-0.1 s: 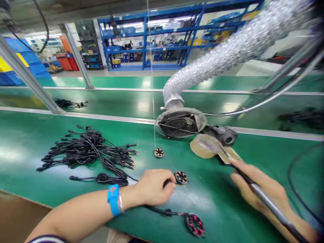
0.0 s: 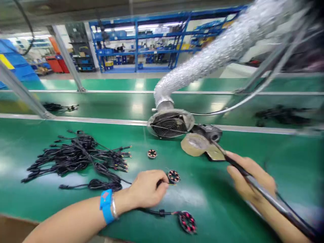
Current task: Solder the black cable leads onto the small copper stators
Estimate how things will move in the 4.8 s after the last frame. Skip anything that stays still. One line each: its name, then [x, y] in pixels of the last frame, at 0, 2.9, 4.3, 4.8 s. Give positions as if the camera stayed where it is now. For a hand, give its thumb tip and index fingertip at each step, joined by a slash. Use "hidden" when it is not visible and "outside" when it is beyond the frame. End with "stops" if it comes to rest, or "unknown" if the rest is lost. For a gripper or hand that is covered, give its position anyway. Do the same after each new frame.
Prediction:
soldering iron: [251, 180] hidden hidden [226, 147]
left hand: [164, 186]/[167, 188] outside unknown

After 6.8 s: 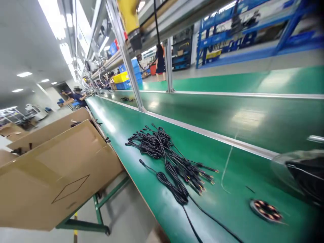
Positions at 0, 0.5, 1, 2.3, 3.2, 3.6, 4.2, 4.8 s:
black cable with coiled middle: [173, 189] [173, 189] [173, 189] [177, 180] [178, 180] [176, 180] [174, 178] [174, 179]

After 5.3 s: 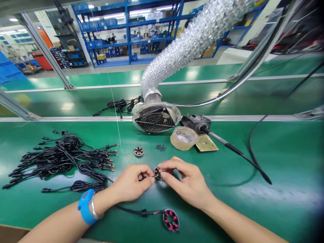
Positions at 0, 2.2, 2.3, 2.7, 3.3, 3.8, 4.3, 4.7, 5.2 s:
black cable with coiled middle: [86, 186] hidden hidden [66, 202] [85, 191] [88, 187] stops
left hand: [154, 181]/[153, 182] [101, 111]/[98, 109] [100, 108]/[97, 106] [153, 178]/[152, 166] [157, 185]/[155, 188] [157, 185]/[155, 191] [157, 184]/[156, 192] [156, 184]/[155, 191] [155, 190]/[153, 185]

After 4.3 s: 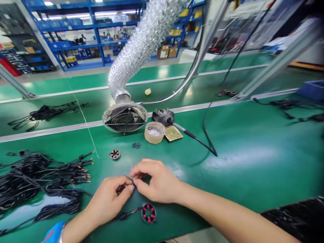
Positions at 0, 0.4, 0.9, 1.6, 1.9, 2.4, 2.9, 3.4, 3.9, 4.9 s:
soldering iron: [182, 130] [182, 130] [182, 130] [182, 130] [182, 130] [184, 128] [202, 137] [135, 193] [141, 182] [142, 180]
small copper stator: [134, 169] [136, 171] [136, 172] [136, 172] [136, 172] [136, 172] [136, 172] [135, 174] [134, 177] [129, 176]
left hand: [133, 185]/[134, 193] [132, 186]/[133, 193] [132, 192]/[130, 187] [106, 162]/[106, 160] [117, 173]/[119, 177] [127, 183]/[126, 189] [131, 181]/[129, 186] [128, 193]/[126, 181] [130, 186]/[133, 183] [128, 177]/[126, 182]
right hand: [137, 181]/[131, 181] [139, 183]/[130, 185] [137, 186]/[127, 186] [132, 188]/[125, 187] [143, 158]/[141, 156] [170, 124]/[175, 121] [183, 134]/[183, 128] [123, 185]/[118, 183] [132, 175]/[126, 168] [133, 173]/[126, 167]

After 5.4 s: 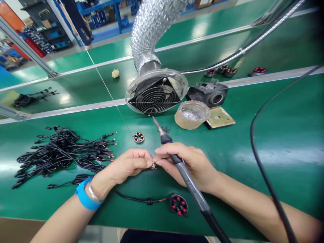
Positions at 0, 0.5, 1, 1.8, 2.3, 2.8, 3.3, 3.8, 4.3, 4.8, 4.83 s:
soldering iron: [183, 172] [203, 169] [189, 163] [184, 156] [187, 163] [190, 164] [191, 161] [184, 164] [184, 172] [229, 158] [231, 158]
black cable with coiled middle: [84, 180] [85, 179] [84, 179] [87, 178] [89, 179] [93, 177] [89, 177] stops
small copper stator: [155, 164] [164, 158] [164, 158] [163, 158] [165, 156] [165, 156] [164, 157] [156, 162] [156, 163] [164, 158] [164, 158]
left hand: [155, 163]/[150, 165] [153, 156]/[150, 160] [150, 152]/[148, 157] [152, 156]/[149, 160] [160, 158]/[154, 164] [160, 158]/[154, 163] [153, 153]/[150, 161] [156, 159]/[151, 167] [158, 160]/[151, 167] [152, 157]/[150, 162] [152, 157]/[150, 163]
right hand: [162, 159]/[157, 155] [176, 152]/[169, 139] [169, 151]/[160, 147] [165, 153]/[158, 149] [168, 161]/[162, 152] [170, 162]/[163, 152] [167, 156]/[160, 152] [161, 157]/[156, 155] [163, 159]/[153, 160] [190, 153]/[179, 144] [192, 153]/[181, 147]

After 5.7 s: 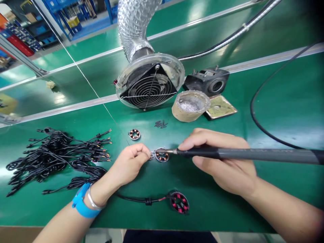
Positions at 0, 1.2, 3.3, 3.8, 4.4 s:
soldering iron: [230, 154] [233, 165] hidden [175, 160] [181, 171]
black cable with coiled middle: [81, 182] [80, 182] [90, 170] [90, 170] [85, 180]
bunch of red and copper stators: [115, 82] [115, 82] [97, 93] [100, 103] [108, 120]
left hand: [149, 154]/[148, 160] [150, 153]/[149, 160] [102, 96]/[100, 94] [111, 109]/[109, 106] [147, 171]/[150, 161]
right hand: [191, 152]/[184, 156] [198, 159]/[183, 159] unknown

